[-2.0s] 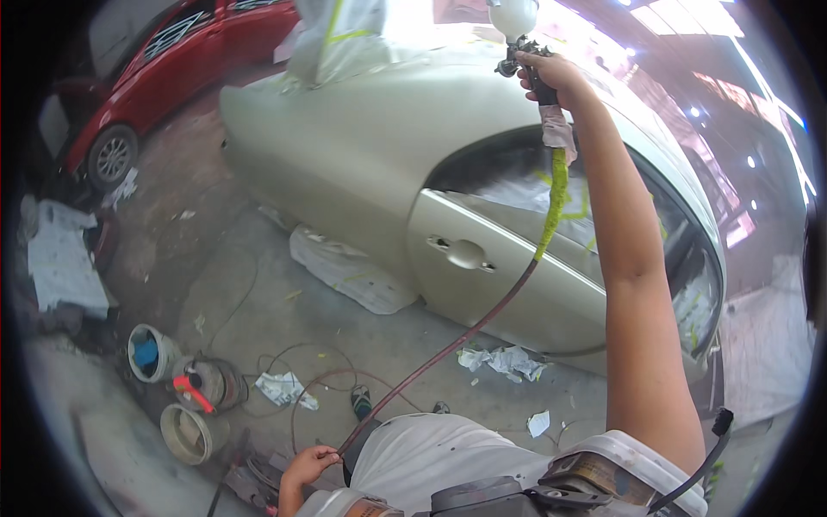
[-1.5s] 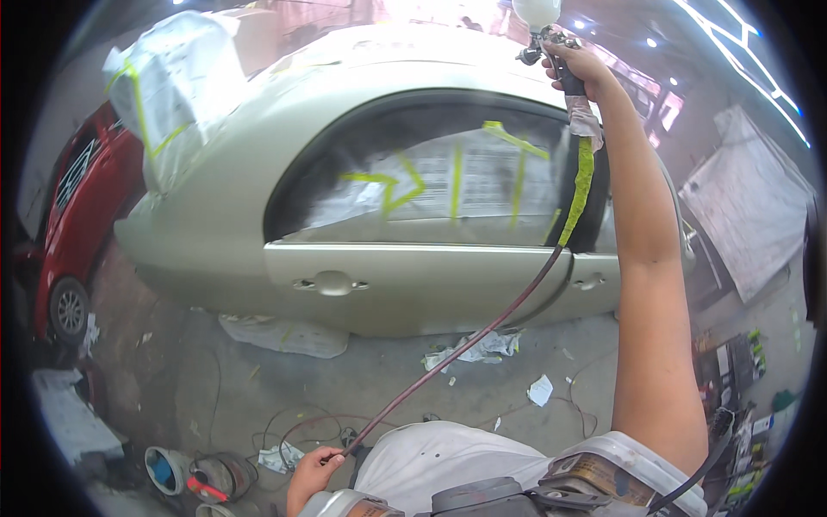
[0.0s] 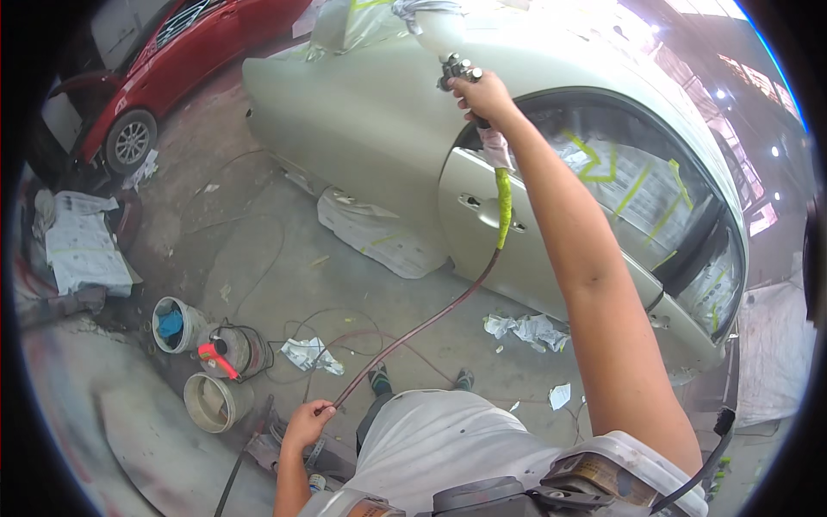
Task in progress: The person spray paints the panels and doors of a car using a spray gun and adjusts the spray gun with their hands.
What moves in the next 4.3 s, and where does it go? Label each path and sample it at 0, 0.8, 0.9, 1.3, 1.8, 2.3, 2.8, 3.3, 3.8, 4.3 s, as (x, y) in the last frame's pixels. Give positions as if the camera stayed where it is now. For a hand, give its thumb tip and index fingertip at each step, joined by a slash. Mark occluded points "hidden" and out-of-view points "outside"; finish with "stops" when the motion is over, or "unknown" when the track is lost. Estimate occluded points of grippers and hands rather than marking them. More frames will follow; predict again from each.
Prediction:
spray gun with white cup: (455, 67) (649, 97) (690, 119) (717, 240) (554, 359) (566, 368) (586, 378) (548, 335) (469, 299) (549, 336)
red air hose with yellow tape: (420, 328) (490, 320) (507, 311) (492, 298) (429, 384) (425, 394) (486, 357) (446, 326) (393, 324) (447, 332)
left hand: (334, 411)/(331, 408) (353, 374)/(350, 370) (359, 368)/(357, 363) (361, 351)/(357, 350) (322, 350)/(317, 346) (350, 384)/(344, 381) (437, 373)/(435, 369) (405, 332)/(400, 329) (363, 332)/(357, 328) (402, 338)/(398, 334)
right hand: (450, 83)/(454, 88) (641, 107)/(639, 115) (682, 121)/(677, 129) (700, 239)/(695, 238) (536, 380)/(553, 368) (555, 385)/(561, 377) (579, 374)/(578, 374) (542, 337)/(541, 335) (464, 306)/(464, 303) (540, 337)/(540, 335)

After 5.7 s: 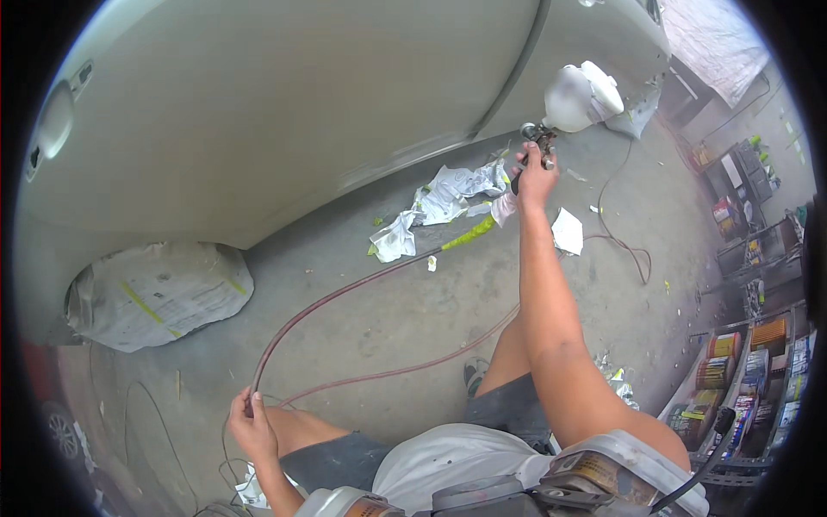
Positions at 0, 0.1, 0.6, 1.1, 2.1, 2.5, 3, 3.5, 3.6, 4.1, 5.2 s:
spray gun with white cup: (545, 133) (520, 132) (232, 218) (439, 99) (136, 161) (131, 128) (596, 22) outside outside hidden outside
red air hose with yellow tape: (333, 295) (316, 299) (231, 391) (294, 327) (222, 387) (219, 362) (344, 259) (262, 316) (233, 337) (178, 351) (316, 182)
left hand: (252, 397)/(249, 392) (245, 403)/(242, 399) (204, 455)/(201, 454) (234, 418)/(230, 414) (204, 470)/(202, 467) (207, 449)/(203, 446) (256, 366)/(249, 357) (198, 416)/(194, 409) (190, 438)/(186, 433) (194, 463)/(192, 458) (124, 408)/(114, 375)
right hand: (527, 146)/(527, 143) (510, 147)/(514, 142) (236, 254)/(243, 221) (435, 131)/(439, 108) (136, 208)/(153, 151) (135, 169)/(154, 113) (588, 38)/(584, 39) outside outside unknown

